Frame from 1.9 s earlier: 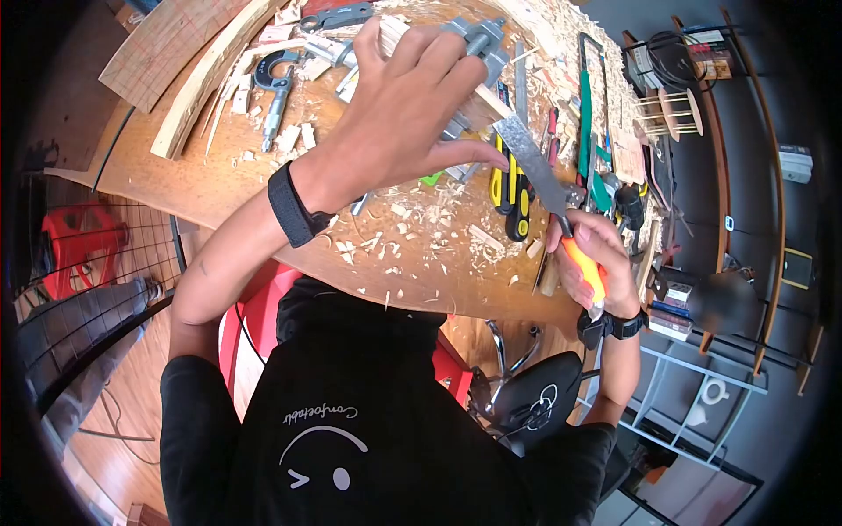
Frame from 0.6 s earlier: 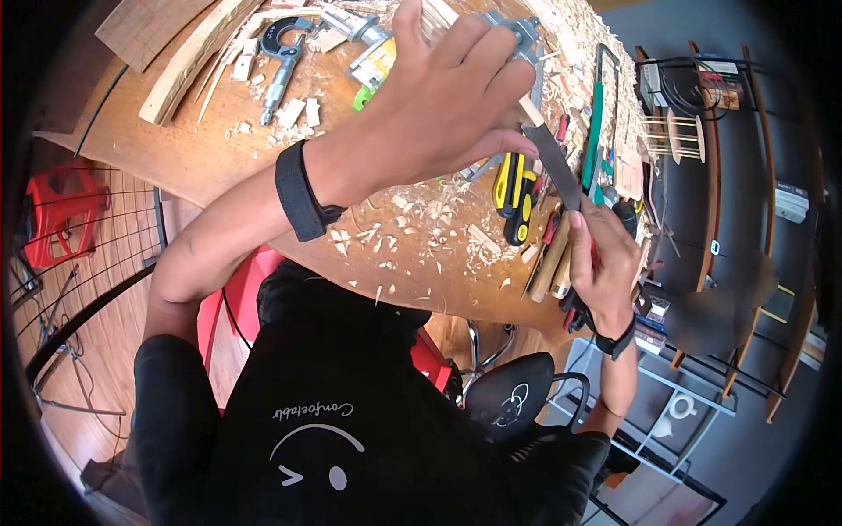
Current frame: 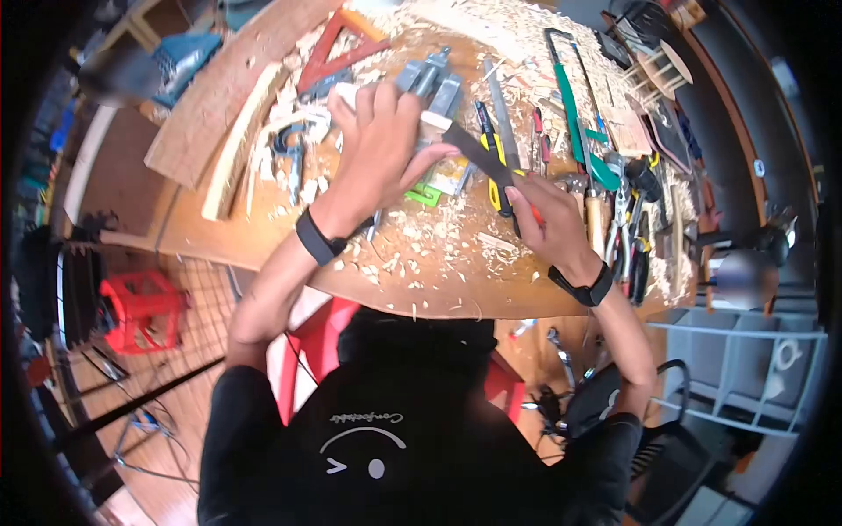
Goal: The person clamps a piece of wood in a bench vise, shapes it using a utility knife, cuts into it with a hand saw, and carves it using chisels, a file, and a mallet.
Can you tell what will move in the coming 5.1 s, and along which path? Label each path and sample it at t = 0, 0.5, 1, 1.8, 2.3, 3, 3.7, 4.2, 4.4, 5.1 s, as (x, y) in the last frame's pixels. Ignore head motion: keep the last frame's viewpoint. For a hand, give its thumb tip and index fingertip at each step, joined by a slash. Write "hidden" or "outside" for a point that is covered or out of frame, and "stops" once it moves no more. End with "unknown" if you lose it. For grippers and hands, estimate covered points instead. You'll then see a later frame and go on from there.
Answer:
orange-handled flat file: (500, 174) (557, 170) (544, 178) (516, 172) (513, 170) (509, 164) (516, 179) (520, 184) (527, 184) (522, 175)
small curved wood piece: (424, 118) (415, 115) (423, 118) (411, 115) (403, 111) (399, 110) stops
left hand: (456, 154)/(421, 108) (441, 147)/(416, 110) (437, 139)/(441, 113) (417, 145)/(416, 101) (401, 126)/(419, 81) (449, 154)/(465, 116) (489, 180)/(506, 163) (528, 203)/(545, 195) (528, 197)/(544, 189) (528, 198)/(538, 189)
right hand: (516, 195)/(508, 179) (551, 193)/(547, 179) (557, 194)/(553, 194) (536, 185)/(526, 194) (528, 183)/(530, 198) (516, 181)/(530, 186) (525, 213)/(547, 200) (549, 225)/(563, 209) (636, 222)/(639, 233) (638, 226)/(641, 231)

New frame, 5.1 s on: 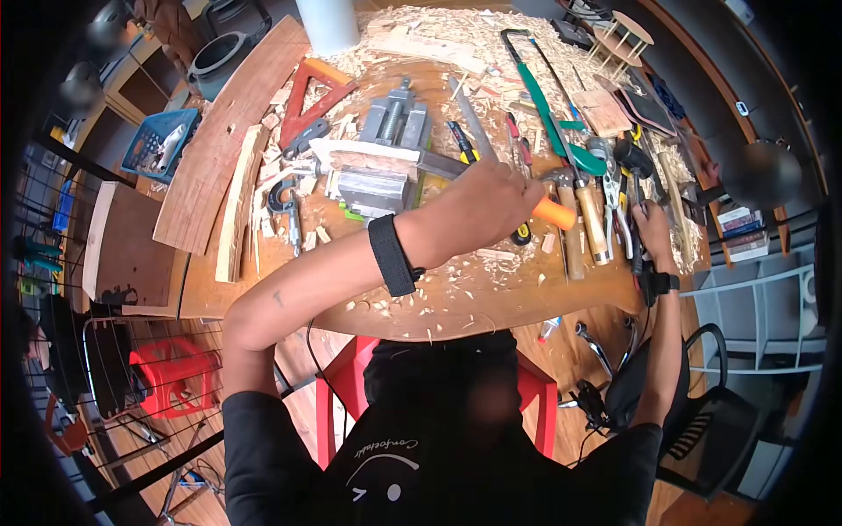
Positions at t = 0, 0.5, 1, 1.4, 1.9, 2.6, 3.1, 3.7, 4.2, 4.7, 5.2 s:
orange-handled flat file: (500, 185) (501, 191) (502, 192) (508, 196) (497, 200) (498, 204) (497, 203) (497, 198) (494, 199) (498, 200) (500, 205)
black rubber mallet: (638, 188) (645, 193) (668, 241) (598, 296) (594, 296) (584, 303) (581, 304) (597, 311) (584, 313) (598, 309) (608, 312)
left hand: (511, 205)/(518, 195) (512, 213)/(522, 196) (517, 216)/(538, 195) (513, 212)/(532, 200) (514, 222)/(519, 209) (505, 225)/(510, 211) (510, 220)/(514, 206) (508, 217)/(516, 203) (507, 213)/(513, 202) (509, 218)/(515, 208) (503, 220)/(520, 206)
right hand: (634, 203)/(639, 207) (642, 209)/(644, 221) (670, 259)/(656, 280) (597, 324)/(575, 336) (588, 322)/(569, 331) (584, 333)/(561, 341) (582, 336)/(558, 342) (595, 342)/(572, 347) (580, 347)/(557, 349) (585, 340)/(576, 338) (597, 341)/(574, 343)

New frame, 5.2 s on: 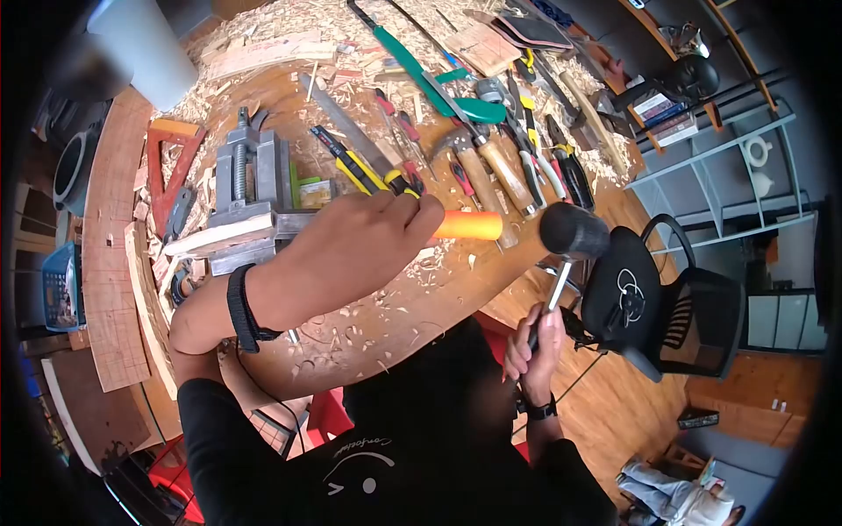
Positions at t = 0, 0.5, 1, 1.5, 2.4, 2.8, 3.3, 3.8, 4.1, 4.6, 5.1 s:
orange-handled flat file: (392, 225) (385, 219) (377, 221) (370, 218) (362, 218) (355, 215) (354, 216) (399, 222) (395, 208) (386, 205) (381, 207)
black rubber mallet: (558, 285) (554, 284) (569, 284) (560, 279) (526, 231) (515, 240) (522, 246) (540, 183) (525, 156) (522, 146) (513, 144)
left hand: (402, 239)/(415, 217) (396, 233)/(402, 214) (398, 233)/(400, 212) (396, 232)/(398, 211) (382, 234)/(384, 218) (369, 233)/(373, 217) (367, 234)/(375, 216) (415, 235)/(436, 215) (409, 224)/(428, 203) (402, 222)/(419, 194) (398, 226)/(415, 198)
right hand: (555, 313)/(531, 321) (551, 310)/(529, 320) (565, 310)/(544, 312) (556, 304)/(532, 311) (511, 270)/(509, 277) (503, 277)/(505, 284) (513, 286)/(514, 291) (532, 213)/(521, 224) (509, 185)/(503, 198) (505, 180)/(501, 187) (500, 180)/(493, 187)

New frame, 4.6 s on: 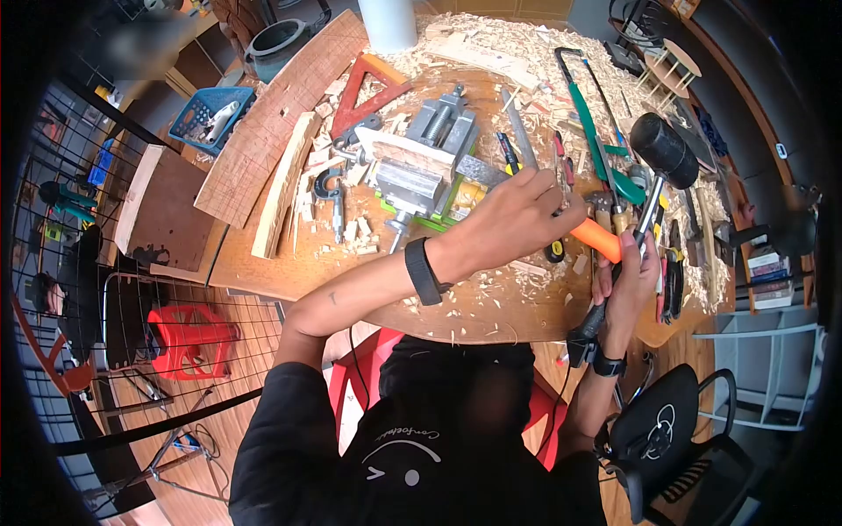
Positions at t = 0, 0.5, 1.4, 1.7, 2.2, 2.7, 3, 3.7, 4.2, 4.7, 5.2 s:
black rubber mallet: (649, 210) (643, 206) (641, 193) (640, 204) (646, 310) (649, 318) (652, 330) (635, 318) (660, 224) (635, 189) (644, 179)
left hand: (547, 221)/(570, 206) (544, 222)/(566, 207) (542, 213)/(564, 195) (537, 212)/(543, 201) (542, 215)/(547, 200) (538, 210)/(545, 200) (536, 209)/(541, 200) (534, 212)/(540, 202) (533, 213)/(539, 200) (395, 124)/(388, 114) (354, 102)/(409, 144)
right hand: (628, 229)/(623, 235) (625, 228)/(618, 233) (624, 218)/(617, 220) (636, 229)/(611, 239) (625, 330)/(607, 330) (632, 337)/(614, 332) (632, 344)/(613, 336) (619, 339)/(601, 333) (635, 247)/(631, 252) (606, 218)/(614, 230) (609, 211)/(622, 221)

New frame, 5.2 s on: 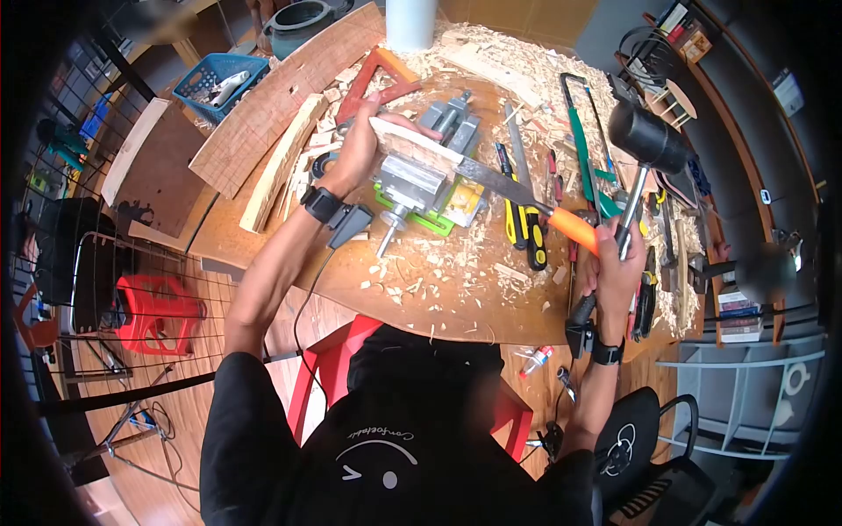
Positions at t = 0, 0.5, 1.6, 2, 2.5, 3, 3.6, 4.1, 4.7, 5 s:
orange-handled flat file: (531, 200) (545, 203) (567, 205) (566, 210) (562, 210) (563, 210) (556, 214) (562, 202) stops
black rubber mallet: (633, 200) (636, 188) (634, 214) (626, 216) (615, 224) (613, 223) (606, 202) (551, 141) (523, 136) (522, 142)
small curved wood piece: (416, 143) (417, 169) stops
gray metal bench vise: (425, 160) (427, 181) (422, 180) (425, 181) (425, 182) (422, 181) stops
left hand: (375, 89)/(419, 138) (360, 112)/(421, 161) (350, 192)/(354, 171) (358, 204)/(367, 168) (365, 197)/(360, 166) (440, 249)/(410, 236) (405, 225)/(432, 245) (396, 249)/(401, 251) (376, 78)/(372, 99) (462, 110)/(442, 124)
right hand: (598, 225)/(608, 235) (613, 214)/(618, 224) (628, 222)/(623, 232) (617, 224)/(612, 234) (611, 227)/(606, 243) (608, 226)/(605, 238) (598, 212)/(598, 221) (542, 159)/(543, 166) (514, 154)/(515, 165) (513, 161)/(514, 170)

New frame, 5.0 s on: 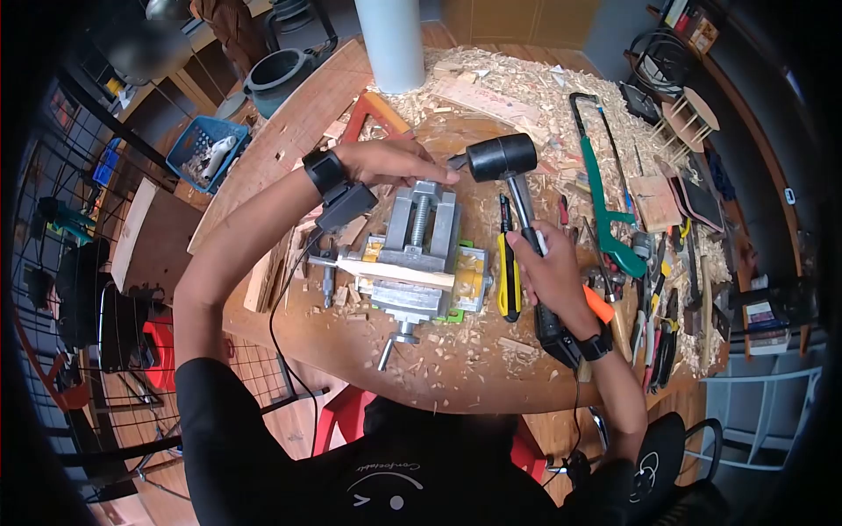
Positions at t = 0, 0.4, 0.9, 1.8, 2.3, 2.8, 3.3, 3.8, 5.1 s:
black rubber mallet: (521, 210) (505, 209) (496, 214) (495, 221) (631, 255) (586, 310) (625, 352) (653, 296) (662, 307)
small curved wood piece: (396, 275) (396, 275) (396, 275) (400, 270) (543, 318) (554, 347) (533, 347) (531, 346) (532, 339)
gray metal bench vise: (414, 259) (415, 260) (416, 260) (415, 259) (438, 309) stops
left hand: (452, 175)/(435, 187) (449, 175)/(428, 186) (458, 171)/(437, 188) (467, 177)/(465, 178) (477, 297)/(494, 252) (536, 353)/(534, 335) (522, 355)/(518, 345) (514, 354)/(515, 340) (516, 357)/(521, 334)
right hand: (511, 236)/(515, 242) (487, 238)/(499, 244) (460, 263)/(490, 249) (439, 290)/(475, 263) (571, 321)/(608, 292) (570, 361)/(595, 335) (614, 381)/(622, 372) (639, 311)/(638, 320) (665, 311)/(669, 324)

